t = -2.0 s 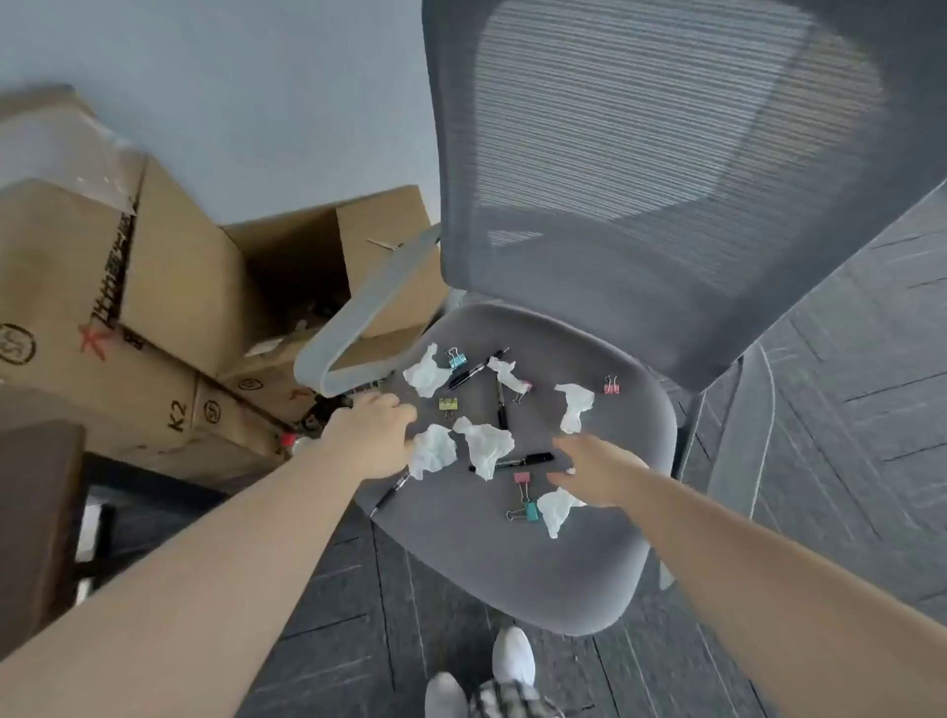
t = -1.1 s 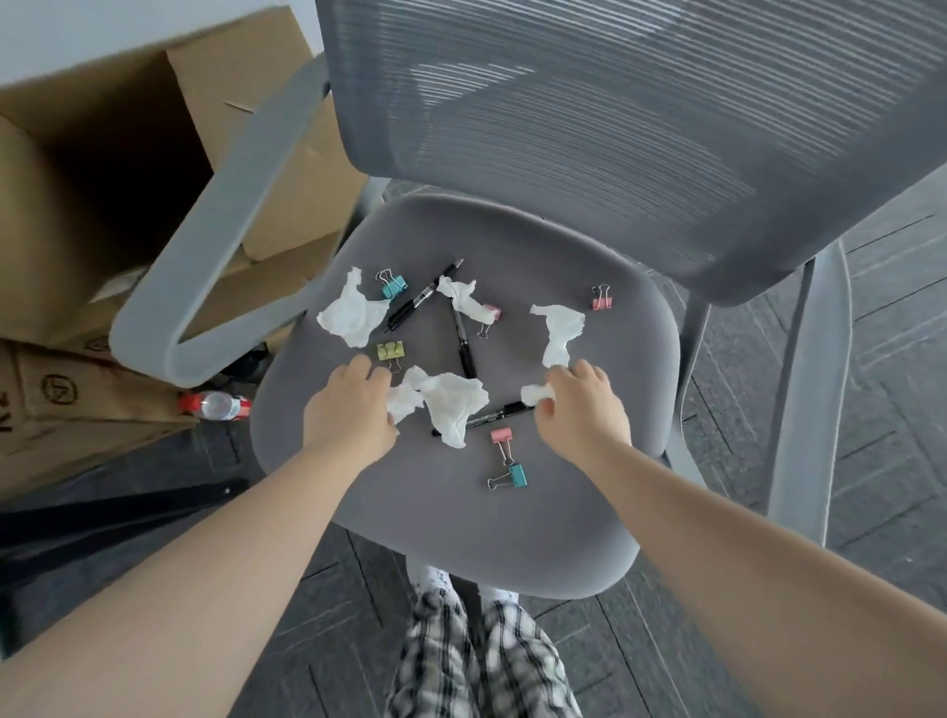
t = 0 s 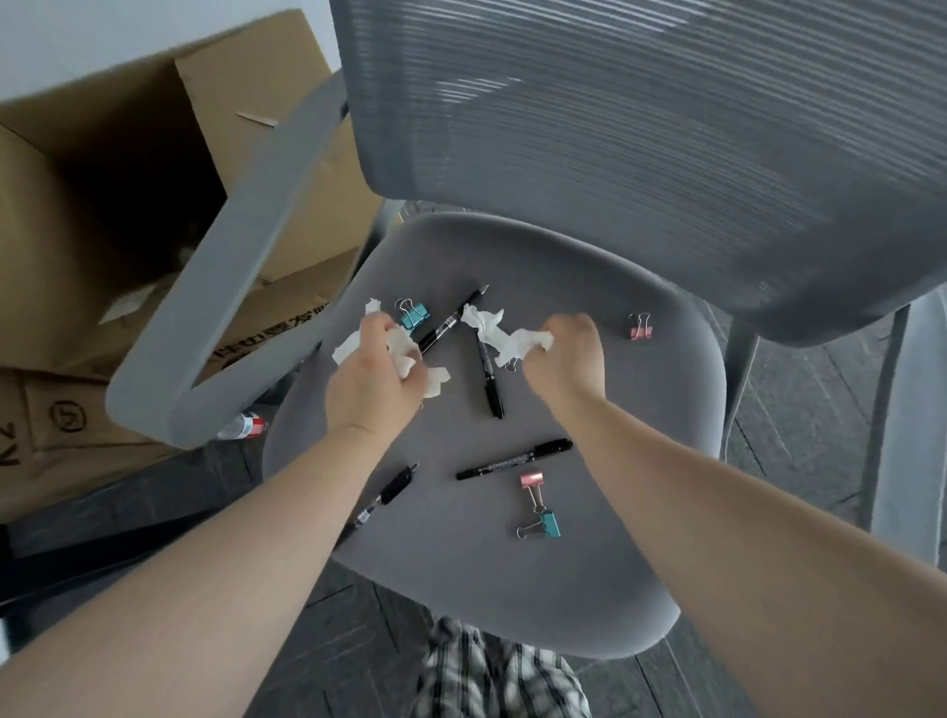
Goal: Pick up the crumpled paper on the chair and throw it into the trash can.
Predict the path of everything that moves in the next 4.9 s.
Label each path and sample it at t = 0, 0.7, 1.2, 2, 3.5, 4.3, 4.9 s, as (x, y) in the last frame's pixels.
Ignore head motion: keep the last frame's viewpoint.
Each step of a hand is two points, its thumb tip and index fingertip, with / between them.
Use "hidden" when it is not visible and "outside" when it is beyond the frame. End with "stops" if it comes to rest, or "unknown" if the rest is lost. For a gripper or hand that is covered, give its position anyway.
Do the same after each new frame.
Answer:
crumpled white paper: (434, 380) (389, 379) (376, 551) outside outside outside hidden
crumpled white paper: (402, 352) (383, 361) (368, 529) outside outside outside hidden
crumpled white paper: (352, 343) (367, 343) (347, 507) outside outside outside hidden
crumpled white paper: (491, 329) (489, 329) (444, 456) outside outside outside hidden
left hand: (412, 356)/(389, 325) (363, 352)/(356, 361) (341, 524)/(327, 540) outside outside outside outside
right hand: (549, 349)/(543, 353) (510, 345)/(508, 330) (462, 473)/(460, 464) outside outside outside outside

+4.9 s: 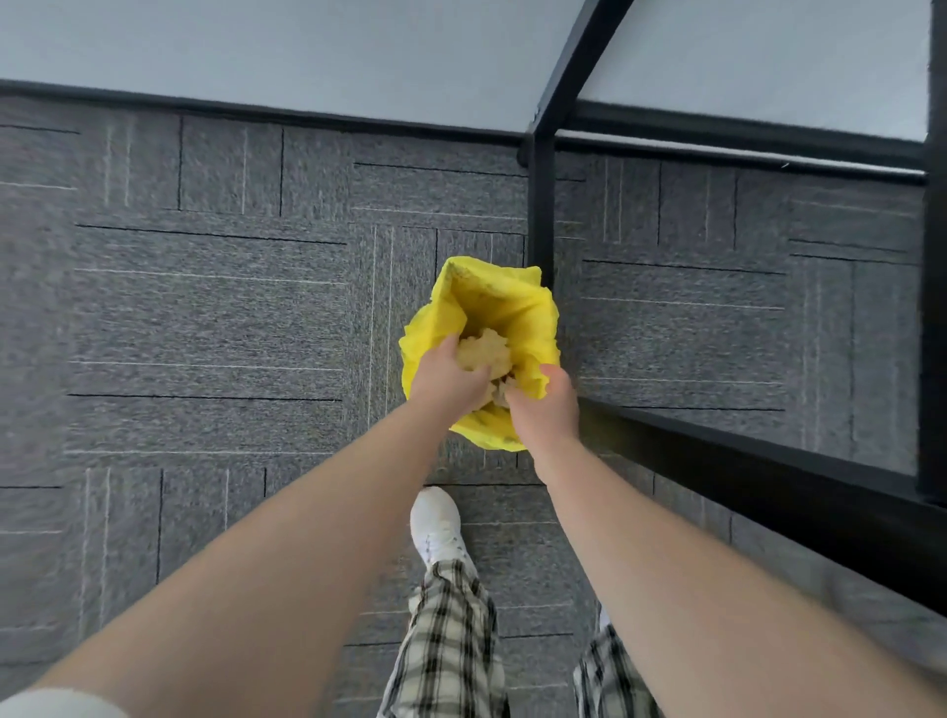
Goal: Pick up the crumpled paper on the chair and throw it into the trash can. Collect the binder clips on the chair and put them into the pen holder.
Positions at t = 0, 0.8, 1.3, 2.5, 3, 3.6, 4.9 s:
left hand: (487, 361)/(458, 329) outside unknown
right hand: (512, 382)/(537, 363) outside unknown

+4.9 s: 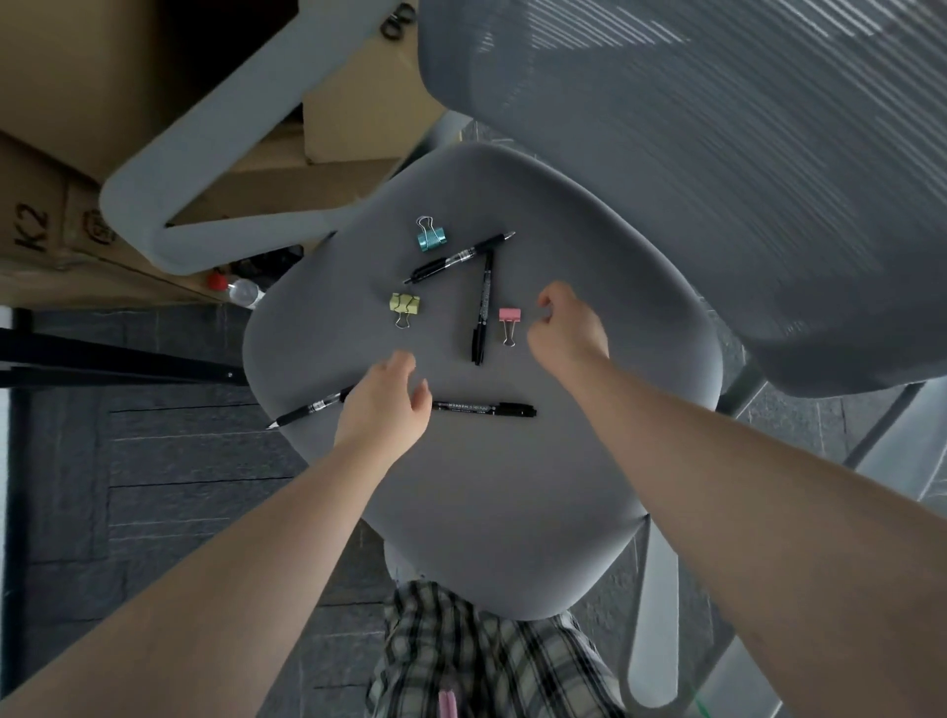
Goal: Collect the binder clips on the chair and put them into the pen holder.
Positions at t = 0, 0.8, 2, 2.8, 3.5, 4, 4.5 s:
teal binder clip: (431, 235) (431, 235) (407, 256) outside hidden hidden outside
yellow binder clip: (404, 305) (408, 305) (316, 322) outside outside outside outside
pink binder clip: (509, 317) hidden hidden outside outside hidden outside
left hand: (416, 382)/(409, 375) (411, 307)/(395, 296) (323, 324)/(306, 312) outside outside outside outside
right hand: (554, 325)/(540, 304) (508, 320)/(516, 317) (407, 261)/(417, 259) outside unknown

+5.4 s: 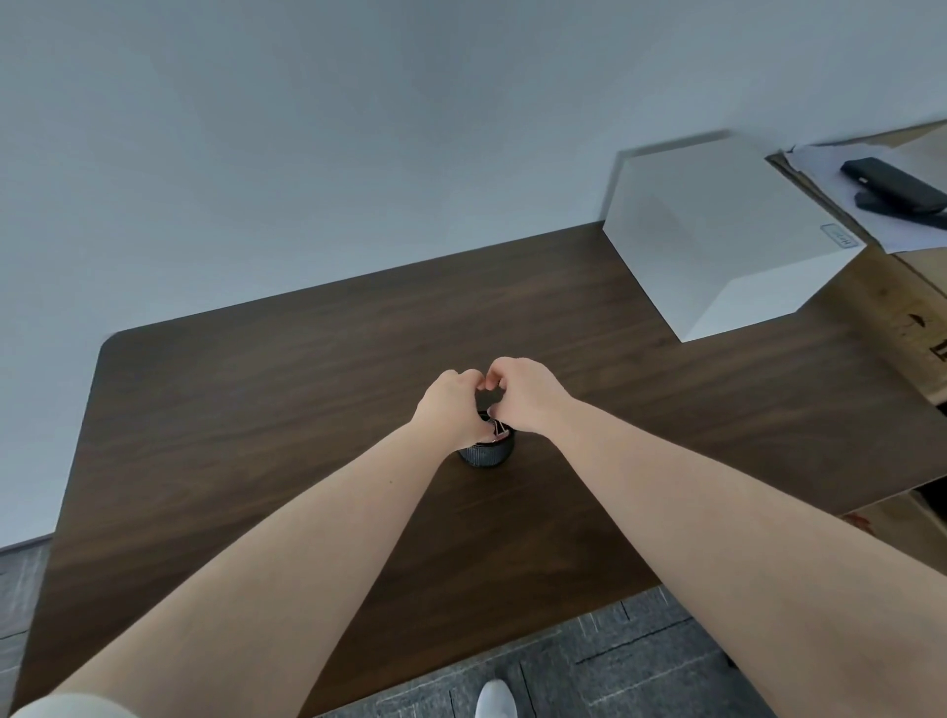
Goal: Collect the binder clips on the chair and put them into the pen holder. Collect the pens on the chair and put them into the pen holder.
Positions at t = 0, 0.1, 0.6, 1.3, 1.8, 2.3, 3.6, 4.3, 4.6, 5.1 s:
left hand: (496, 426)/(480, 384) (493, 427)/(481, 380) (611, 453)/(610, 375) outside outside outside outside outside outside outside
right hand: (495, 410)/(491, 386) (497, 405)/(495, 380) (656, 445)/(653, 398) outside outside outside outside outside outside outside

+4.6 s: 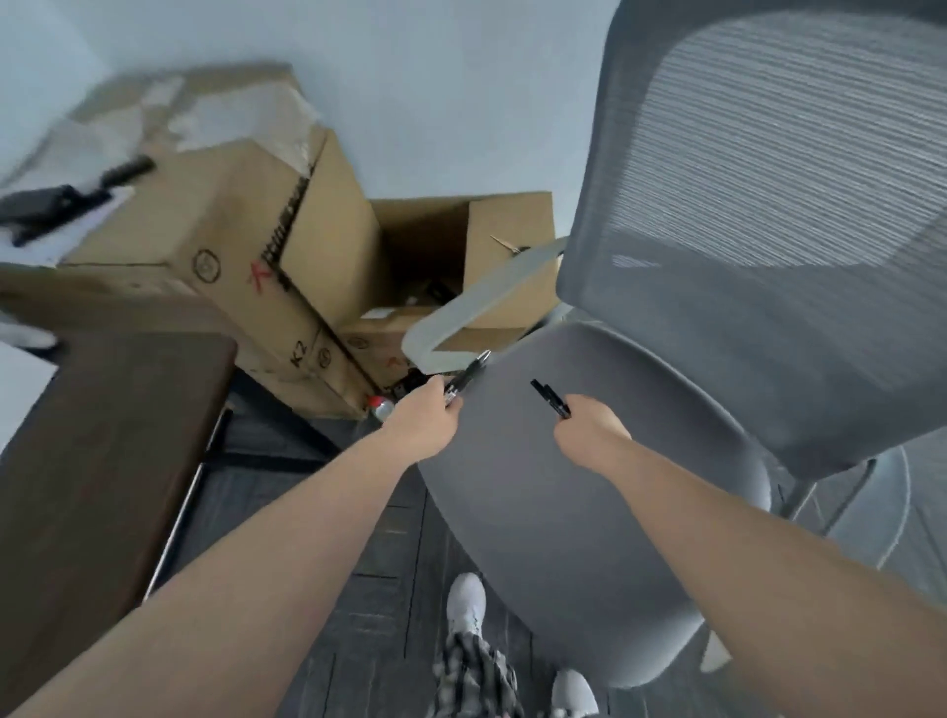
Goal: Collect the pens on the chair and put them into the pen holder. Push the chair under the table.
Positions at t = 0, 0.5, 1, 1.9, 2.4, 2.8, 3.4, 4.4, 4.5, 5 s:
black click pen: (459, 382) (111, 515) outside outside outside outside outside hidden hidden hidden
black click pen: (469, 373) (73, 516) outside outside outside outside outside hidden hidden hidden
black marker pen: (547, 397) (228, 447) outside outside outside outside outside hidden hidden hidden
black marker pen: (556, 401) (257, 438) outside outside outside hidden hidden hidden hidden hidden
left hand: (458, 395)/(445, 396) (107, 546)/(116, 540) outside outside outside outside outside (684, 649)/(626, 531) (747, 657)/(679, 535) (879, 659)/(791, 548)
right hand: (569, 422)/(567, 428) (274, 457)/(273, 468) outside outside outside outside outside (745, 632)/(776, 539) (808, 629)/(856, 542) (867, 541)/(904, 464)

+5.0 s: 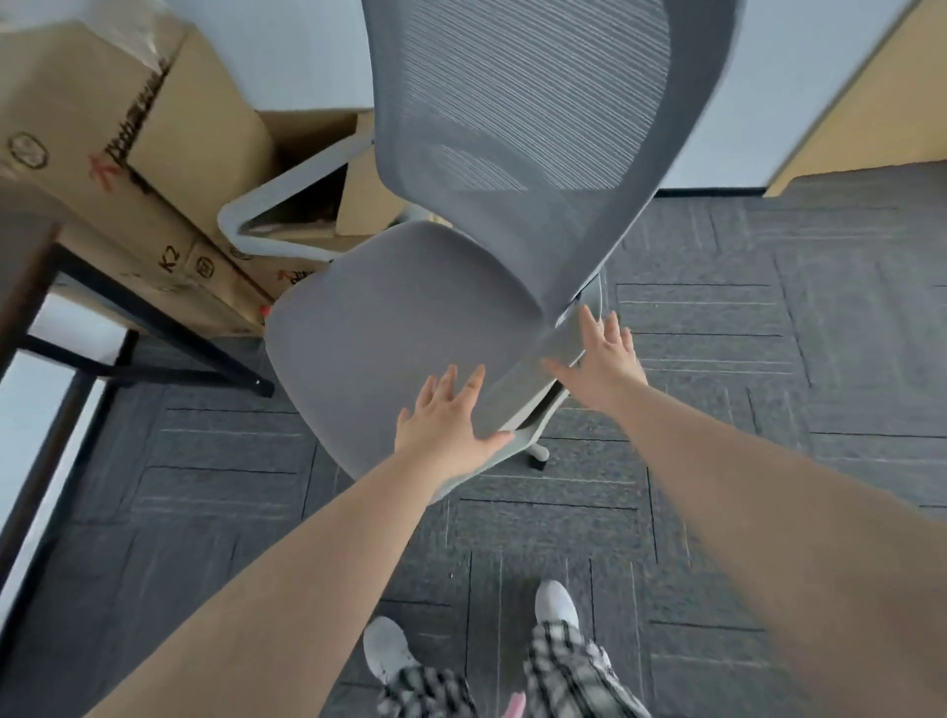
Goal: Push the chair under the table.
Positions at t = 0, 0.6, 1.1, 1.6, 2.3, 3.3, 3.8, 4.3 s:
gray mesh office chair: (444, 311) (429, 335) (332, 445) (236, 563) (147, 656) outside outside outside
left hand: (513, 428)/(478, 360) (480, 450)/(469, 390) (357, 572)/(366, 505) (205, 706)/(223, 631) outside outside outside outside
right hand: (544, 357)/(588, 300) (522, 374)/(563, 319) (424, 503)/(489, 448) (323, 657)/(376, 583) outside/(341, 642) outside outside outside

